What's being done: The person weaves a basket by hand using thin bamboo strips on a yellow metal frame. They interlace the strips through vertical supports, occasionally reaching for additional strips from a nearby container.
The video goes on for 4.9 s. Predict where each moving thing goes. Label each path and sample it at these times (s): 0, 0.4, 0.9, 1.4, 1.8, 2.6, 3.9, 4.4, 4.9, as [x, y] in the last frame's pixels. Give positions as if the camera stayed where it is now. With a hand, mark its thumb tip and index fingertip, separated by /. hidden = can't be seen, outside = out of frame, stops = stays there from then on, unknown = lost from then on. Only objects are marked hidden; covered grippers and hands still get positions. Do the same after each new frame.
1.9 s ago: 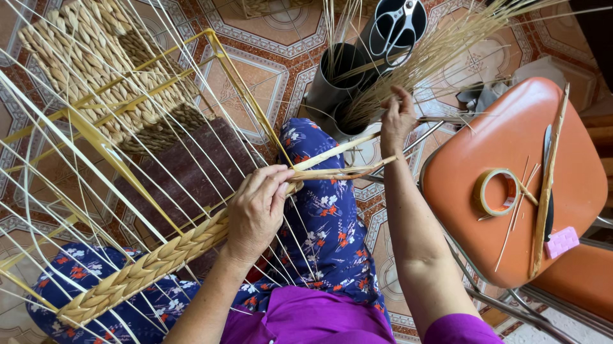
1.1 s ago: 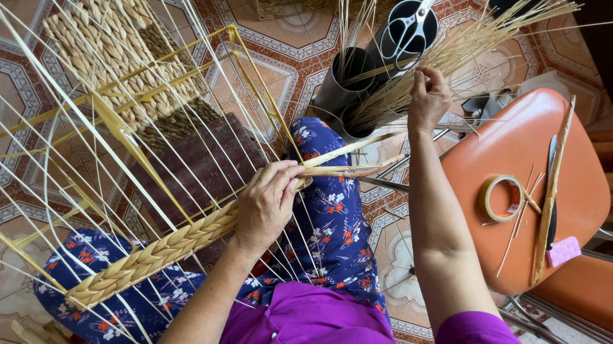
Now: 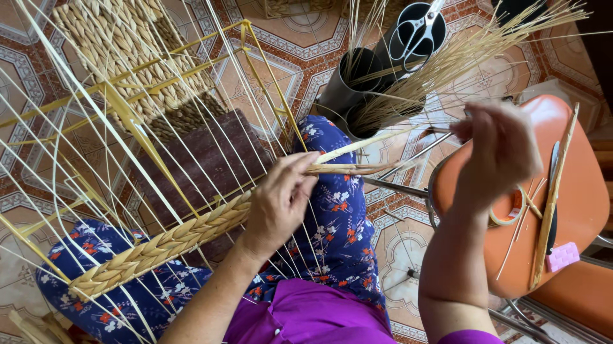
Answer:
thin bamboo strip: [450, 119] [281, 216] [282, 269] [289, 233] [288, 275] [280, 206] [283, 219] [284, 221] [202, 208]
thin bamboo strip: hidden hidden hidden hidden hidden [421, 87] [420, 88] [293, 188] [202, 208]
left hand: [318, 178]/[318, 153] [282, 242]/[297, 220] [250, 233]/[261, 214] [215, 226]/[234, 212] [243, 226]/[258, 211] [208, 224]/[219, 207] [220, 219]/[227, 201] [284, 209]/[289, 202] [157, 206]/[179, 198]
right hand: [480, 115]/[476, 114] [332, 218]/[315, 214] [296, 207]/[279, 202] [355, 174]/[341, 170] [411, 110]/[405, 103] [394, 102]/[393, 92] [435, 60]/[429, 60] [225, 197]/[209, 185] [261, 210]/[247, 217]

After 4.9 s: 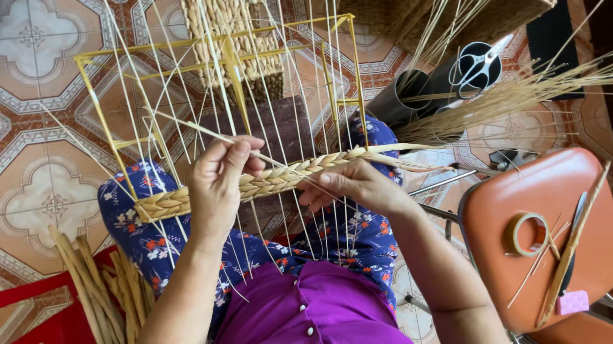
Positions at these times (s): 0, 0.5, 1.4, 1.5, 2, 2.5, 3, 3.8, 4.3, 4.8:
thin bamboo strip: [273, 162] [275, 168] [365, 152] [363, 151] [362, 152] [303, 213] [305, 205] [371, 164] [434, 193] [375, 137]
thin bamboo strip: [273, 162] [275, 165] [365, 152] [363, 151] [362, 152] [307, 213] [310, 205] [371, 166] [434, 193] [375, 137]
left hand: [243, 147]/[259, 147] [251, 143]/[253, 126] [317, 175]/[325, 161] [333, 202]/[344, 183] [316, 207]/[330, 208] [282, 139]/[299, 117] [275, 124]/[304, 119] [336, 130]/[353, 119] [391, 153]/[384, 148] [368, 140]/[384, 132]
right hand: [322, 178]/[303, 184] [311, 187]/[296, 192] [380, 116]/[369, 118] [382, 115]/[370, 115] [376, 130]/[365, 127] [312, 203]/[306, 207] [321, 204]/[312, 208] [437, 182]/[427, 179] [521, 221]/[519, 223] [380, 157]/[377, 155]

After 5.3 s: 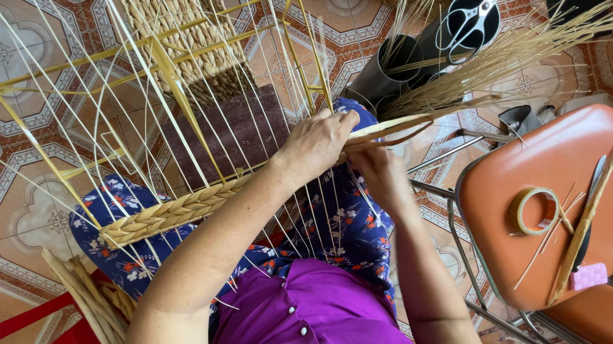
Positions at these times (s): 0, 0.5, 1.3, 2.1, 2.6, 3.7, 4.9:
left hand: [338, 132]/[347, 125] [339, 129]/[350, 113] [351, 128]/[344, 125] [326, 120]/[322, 119] [324, 135]/[310, 107] [322, 120]/[324, 123] [292, 136]/[290, 143]
right hand: [355, 156]/[353, 152] [357, 134]/[356, 118] [351, 155]/[354, 137] [346, 135]/[341, 126] [357, 138]/[353, 115] [336, 123]/[333, 118] [311, 146]/[306, 134]

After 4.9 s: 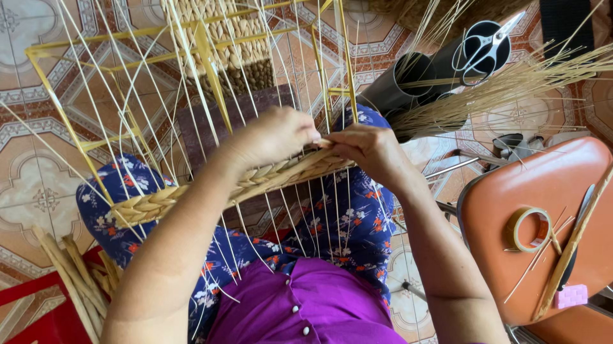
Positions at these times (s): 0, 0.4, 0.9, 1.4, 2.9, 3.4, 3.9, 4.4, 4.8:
yellow metal basket frame with braided weave: [222, 110] [225, 109] [224, 108] [233, 113] [245, 104] [228, 120] [227, 118] stops
long dried water hyacinth stalk: hidden hidden hidden hidden outside [136, 259] [169, 251] [169, 247] [172, 253]
left hand: [317, 134]/[312, 141] [317, 131]/[330, 127] [318, 151]/[313, 135] [274, 174]/[276, 167] outside [265, 183]/[269, 168] [327, 148]/[327, 147] [332, 151]/[326, 150] [317, 165]/[314, 156]
right hand: [334, 145]/[330, 134] [336, 139]/[339, 131] [330, 142]/[329, 139] [385, 127]/[379, 115] [403, 146]/[401, 137] [334, 141]/[333, 125] [345, 147]/[347, 145] [344, 160]/[347, 157] [327, 131]/[333, 127]

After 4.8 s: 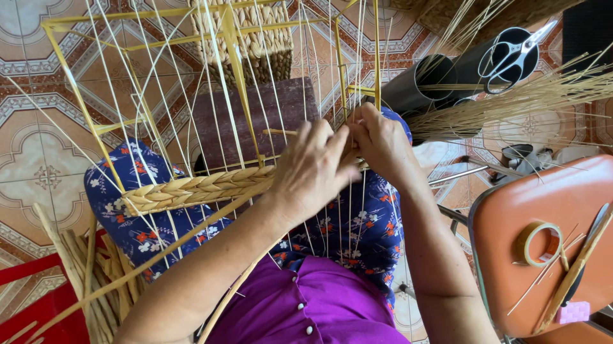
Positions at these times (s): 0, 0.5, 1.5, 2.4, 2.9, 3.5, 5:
long dried water hyacinth stalk: [187, 236] [212, 221] [171, 272] [259, 248] [240, 273] [217, 198] [240, 137]
left hand: [336, 156]/[334, 148] [310, 147]/[306, 147] [317, 148]/[313, 148] [315, 146]/[312, 120] [321, 161]/[318, 140] [318, 160]/[315, 147] [319, 111]/[321, 109]
right hand: [349, 122]/[355, 119] [336, 153]/[333, 134] [346, 133]/[347, 129] [335, 140]/[330, 137] [335, 133]/[340, 128] [340, 143]/[330, 125] [333, 138]/[335, 134]

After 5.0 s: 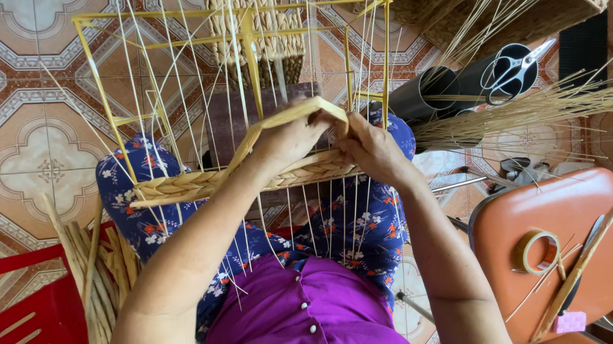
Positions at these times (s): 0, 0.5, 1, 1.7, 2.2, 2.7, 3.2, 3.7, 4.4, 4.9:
long dried water hyacinth stalk: [254, 136] [241, 133] [196, 222] [136, 278] [259, 207] [243, 244] [175, 240] [202, 141] [209, 69] [181, 239]
left hand: [332, 114]/[333, 113] [233, 104]/[183, 15] [299, 161]/[293, 154] [301, 142]/[283, 135] [326, 143]/[318, 145] [269, 164]/[270, 158] [289, 158]/[292, 150] [299, 154]/[291, 152] [224, 132]/[264, 112] [287, 170]/[272, 160]
right hand: [343, 141]/[345, 138] [329, 145]/[328, 141] [331, 140]/[335, 136] [314, 149]/[316, 142] [328, 140]/[328, 139] [318, 144]/[320, 138] [316, 156]/[308, 140] [305, 146]/[309, 139] [303, 147]/[307, 144] [301, 152]/[304, 145]

